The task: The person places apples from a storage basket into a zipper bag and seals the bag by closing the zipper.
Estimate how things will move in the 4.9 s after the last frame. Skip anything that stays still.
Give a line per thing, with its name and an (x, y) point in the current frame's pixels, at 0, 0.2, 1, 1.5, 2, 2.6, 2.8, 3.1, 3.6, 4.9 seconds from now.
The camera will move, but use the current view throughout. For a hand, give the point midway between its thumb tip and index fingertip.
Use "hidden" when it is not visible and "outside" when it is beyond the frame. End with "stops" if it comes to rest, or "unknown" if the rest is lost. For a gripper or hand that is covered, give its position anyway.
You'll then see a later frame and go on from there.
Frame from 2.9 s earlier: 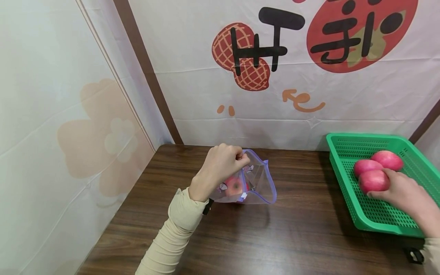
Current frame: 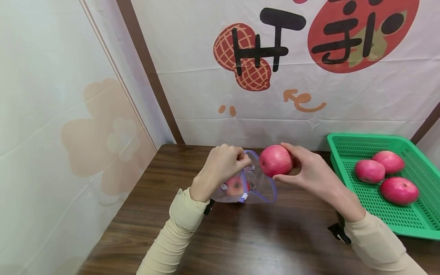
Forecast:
red apple: (276, 161) (269, 165) (256, 167) (244, 188) stops
right hand: (268, 162) (261, 167) (246, 169) (259, 167) (303, 157) (333, 160) (340, 162) (356, 165) (374, 172) unknown

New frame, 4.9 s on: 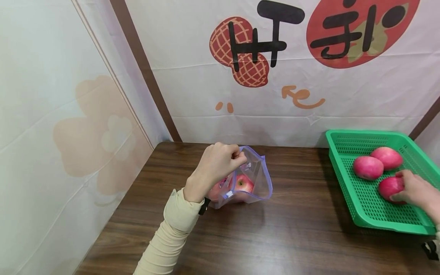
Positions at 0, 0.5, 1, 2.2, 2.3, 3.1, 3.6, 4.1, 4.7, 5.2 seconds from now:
red apple: hidden hidden hidden (358, 151) (352, 150) (298, 147) (268, 156) (251, 169) (230, 200) (230, 200)

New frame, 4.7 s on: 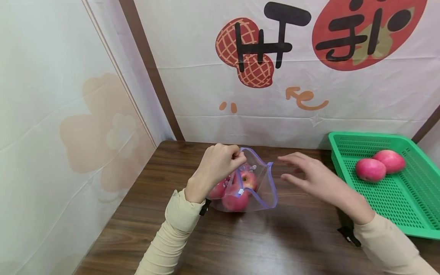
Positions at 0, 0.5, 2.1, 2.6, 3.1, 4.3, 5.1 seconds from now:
red apple: (371, 170) hidden hidden hidden (366, 167) (358, 146) (329, 139)
right hand: (271, 168) (317, 154) unknown

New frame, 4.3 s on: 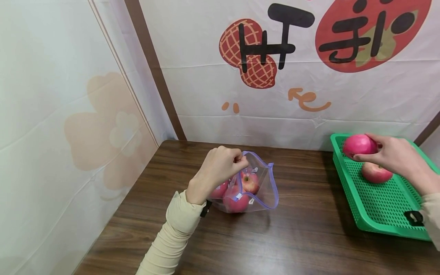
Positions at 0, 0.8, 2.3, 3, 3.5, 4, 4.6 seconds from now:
red apple: (360, 147) (332, 141) (279, 159) (259, 201) stops
right hand: (349, 147) (323, 141) (271, 160) (258, 171) (292, 162) (322, 153) (340, 153)

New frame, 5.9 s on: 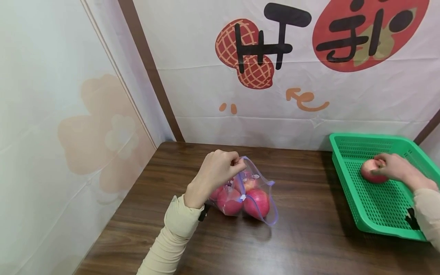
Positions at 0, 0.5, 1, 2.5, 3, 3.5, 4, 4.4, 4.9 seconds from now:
red and yellow apple: (374, 171) hidden hidden (320, 150) (296, 158) (270, 169) (258, 176) (243, 182) (243, 182)
left hand: (226, 166) (227, 166) (226, 166) (226, 166) (227, 166) (226, 166) (229, 165) (231, 166) (234, 171)

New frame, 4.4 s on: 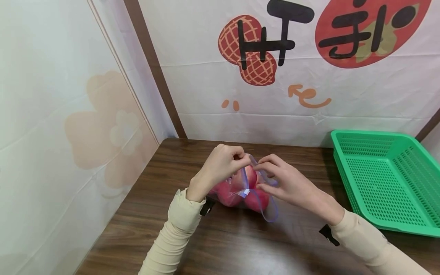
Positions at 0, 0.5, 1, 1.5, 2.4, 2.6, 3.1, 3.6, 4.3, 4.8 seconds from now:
clear zipper bag with purple seal: (243, 189) (242, 190) (242, 188) (237, 183) (241, 180) (241, 183) (241, 189) (240, 191) (240, 197) (240, 197)
red apple: (229, 193) (229, 193) (229, 193) (229, 193) (233, 200) (232, 200) (229, 200) (229, 201) (233, 208) (231, 208)
left hand: (234, 162) (237, 167) (239, 174) (226, 200) (226, 189) (225, 186) (218, 182) (215, 178) (203, 171) (206, 170)
right hand: (247, 181) (238, 198) (234, 202) (231, 204) (231, 187) (233, 183) (241, 178) (246, 176) (256, 176) (255, 179)

